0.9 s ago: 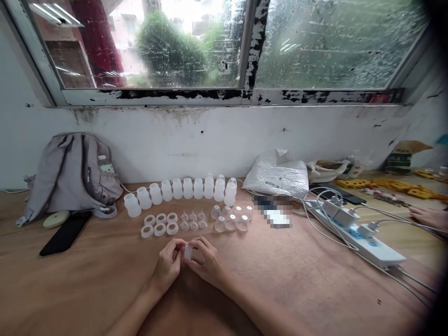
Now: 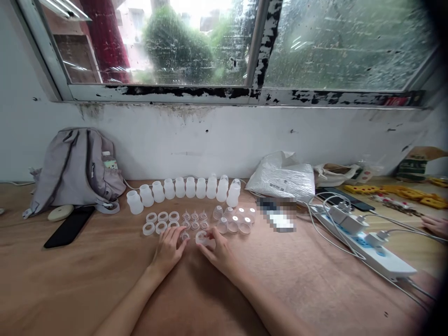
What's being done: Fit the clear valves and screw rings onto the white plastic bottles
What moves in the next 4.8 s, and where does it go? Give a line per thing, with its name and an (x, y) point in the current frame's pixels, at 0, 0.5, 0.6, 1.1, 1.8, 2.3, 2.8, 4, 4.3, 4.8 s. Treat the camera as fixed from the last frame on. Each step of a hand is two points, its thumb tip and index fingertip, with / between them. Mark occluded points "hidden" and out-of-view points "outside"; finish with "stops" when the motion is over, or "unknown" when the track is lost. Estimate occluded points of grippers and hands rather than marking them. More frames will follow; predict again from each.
white screw ring: (202, 238) (186, 247) (175, 245) (137, 220) stops
white plastic bottle: (211, 189) (211, 189) (211, 189) (211, 189) (211, 189) (211, 189) (210, 190) (190, 260) (193, 259) (186, 255)
clear dome cap: (213, 176) (213, 176) (213, 176) (213, 176) (213, 176) (213, 176) hidden (216, 251) (218, 246) (240, 220)
white screw ring: (212, 180) (212, 180) (212, 180) (212, 180) (212, 180) (212, 180) hidden (209, 254) (212, 250) (203, 245)
clear nipple valve: hidden hidden hidden hidden hidden hidden hidden (214, 251) (216, 247) (209, 240)
left hand: (186, 240)/(188, 230) (185, 255)/(184, 252) (176, 251)/(173, 249) (142, 221)/(141, 219) (178, 234)/(183, 229) (180, 243)/(186, 241) (181, 244)/(187, 240) (191, 265)/(193, 251) (193, 264)/(196, 248) (185, 261)/(187, 242)
right hand: (201, 245)/(206, 238) (196, 254)/(196, 252) (196, 252)/(195, 250) (200, 244)/(197, 248) (204, 240)/(199, 236) (211, 191)/(209, 181) (211, 182)/(210, 175) (217, 237)/(221, 253) (221, 232)/(227, 249) (237, 216)/(238, 215)

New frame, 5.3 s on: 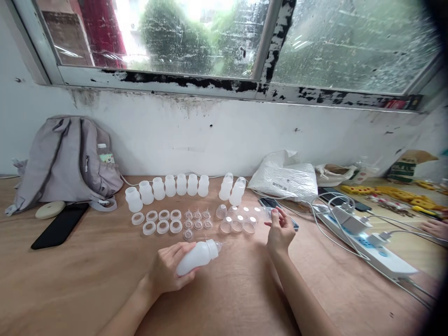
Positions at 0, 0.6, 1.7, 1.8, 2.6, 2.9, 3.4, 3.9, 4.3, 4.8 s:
white plastic bottle: (193, 259) (195, 261) (198, 257) (198, 258) (205, 271) (202, 268) (200, 256) (199, 256) stops
clear dome cap: (268, 216) (261, 226) stops
white screw ring: (212, 249) (214, 252) (215, 248) (217, 249) (226, 254) (222, 249) (215, 243) (214, 243) (216, 244) (212, 239)
clear nipple valve: (219, 246) (222, 251) (221, 245) (224, 246) (233, 249) (230, 245) (222, 240) (220, 239) (222, 240) (219, 235)
left hand: (194, 268)/(197, 246) (196, 271)/(200, 249) (197, 266)/(200, 244) (199, 269)/(201, 245) (200, 252)/(211, 280) (197, 249)/(210, 274) (200, 265)/(201, 242) (200, 266)/(200, 244) (204, 261)/(202, 252) (200, 252)/(200, 254)
right hand: (274, 210)/(276, 206) (263, 217)/(267, 212) (215, 236)/(213, 245) (212, 240)/(216, 246) (220, 246)/(227, 252) (220, 246)/(219, 243) (220, 231)/(221, 238) (219, 232)/(221, 239) (220, 232)/(222, 240) (221, 232)/(219, 233)

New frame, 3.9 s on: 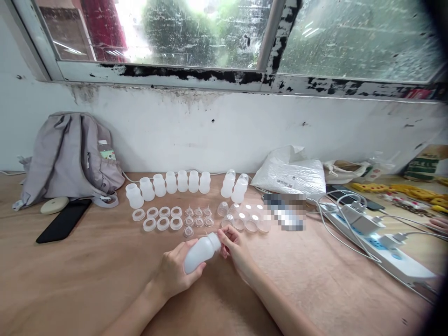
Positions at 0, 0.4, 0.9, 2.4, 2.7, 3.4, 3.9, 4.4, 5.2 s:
white plastic bottle: (198, 254) (198, 254) (195, 253) (195, 253) (196, 252) (183, 227) (196, 237) (215, 188) (215, 185)
white screw ring: (214, 242) (216, 242) (212, 238) (213, 239) (213, 239) (206, 253) (200, 263) stops
clear nipple valve: (221, 238) (222, 239) (219, 234) (220, 235) (220, 235) (207, 248) (200, 259) stops
left hand: (200, 264)/(200, 242) (203, 260)/(202, 250) (199, 251)/(199, 252) (199, 252)/(199, 251) (201, 253)/(199, 250) (180, 233)/(179, 221) (193, 251)/(191, 228) (202, 268)/(203, 252) (201, 265)/(203, 256)
right hand: (220, 230)/(222, 238) (220, 231)/(223, 239) (221, 231)/(220, 232) (223, 229)/(223, 232) (224, 229)/(223, 229) (211, 246)/(211, 240) (212, 237)/(211, 231) (222, 185)/(220, 186) (221, 183)/(219, 178)

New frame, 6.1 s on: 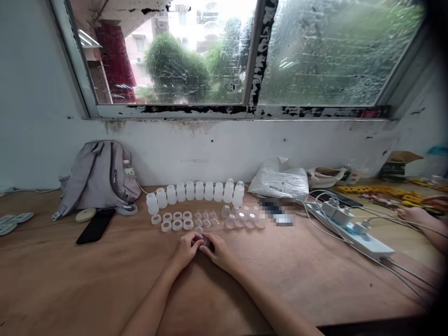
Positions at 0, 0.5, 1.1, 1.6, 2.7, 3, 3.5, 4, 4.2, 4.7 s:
white screw ring: (204, 242) (202, 246) (213, 248) (220, 240) (223, 238) (223, 238) (220, 240) (202, 236) (163, 231) (155, 230)
clear nipple valve: (203, 239) (202, 242) (211, 243) (217, 238) (207, 230) stops
left hand: (201, 240)/(203, 240) (199, 243)/(202, 242) (208, 244)/(210, 242) (215, 241)/(218, 237) (209, 231)/(210, 226) (210, 231)/(208, 227) (212, 234)/(214, 231) (202, 243)/(202, 240) (168, 233)/(164, 224) (156, 232)/(152, 220)
right hand: (203, 247)/(200, 235) (200, 252)/(199, 238) (210, 253)/(208, 241) (218, 246)/(215, 235) (221, 241)/(220, 233) (221, 242)/(220, 233) (224, 246)/(218, 229) (226, 240)/(221, 231) stops

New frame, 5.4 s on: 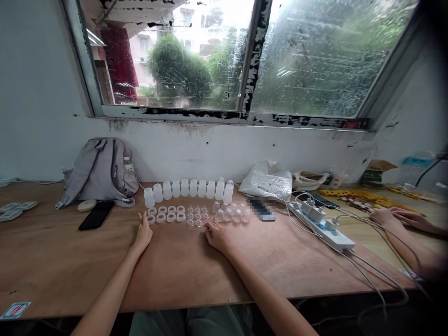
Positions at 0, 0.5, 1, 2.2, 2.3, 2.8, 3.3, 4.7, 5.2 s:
white plastic bottle: (219, 191) (219, 191) (219, 191) (211, 189) (206, 201) (208, 234) (211, 235) (201, 229) (198, 232)
clear dome cap: (221, 180) (221, 180) (221, 180) (221, 177) (219, 187) (222, 218) (248, 205) (234, 224) (234, 224)
white screw ring: (221, 184) (221, 184) (221, 184) (217, 180) (215, 191) (218, 222) (222, 223) (211, 217) (207, 215)
clear nipple valve: hidden hidden hidden hidden hidden (221, 218) (226, 218) (215, 213) (212, 211)
left hand: (147, 230)/(147, 210) (148, 224)/(149, 207) (181, 216)/(188, 209) (191, 219)/(192, 209) (194, 220)/(192, 208) (209, 239)/(210, 220) (213, 242)/(209, 218) (205, 233)/(203, 229) (196, 225)/(205, 230)
right hand: (209, 229)/(204, 228) (208, 229)/(204, 228) (209, 228)/(204, 226) (218, 176)/(218, 173) (215, 187)/(215, 184) (220, 211)/(222, 221) (254, 201)/(251, 201) (207, 209)/(210, 217) (209, 212)/(209, 215)

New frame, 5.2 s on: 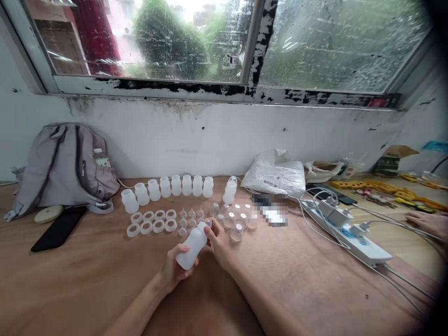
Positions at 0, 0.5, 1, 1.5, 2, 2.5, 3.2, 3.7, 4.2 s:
white plastic bottle: (191, 248) (185, 244) (188, 246) (190, 245) (176, 226) (177, 228) (213, 204) (217, 192) (217, 190)
white screw ring: (203, 230) (199, 225) (203, 230) (205, 229) (200, 240) (190, 254) stops
clear nipple valve: (209, 224) (205, 219) (209, 225) (211, 223) (200, 236) (191, 249) stops
left hand: (188, 245)/(200, 250) (182, 241)/(194, 242) (187, 245)/(195, 249) (187, 240)/(195, 249) (174, 226)/(182, 223) (176, 229)/(180, 226) (195, 254)/(191, 236) (191, 251)/(190, 251) (189, 249)/(191, 249)
right hand: (205, 227)/(205, 229) (213, 220)/(210, 215) (211, 220)/(210, 222) (214, 220)/(210, 217) (201, 229)/(203, 231) (190, 245)/(193, 244) (225, 217)/(225, 215) (224, 191)/(222, 189) (223, 188)/(221, 184)

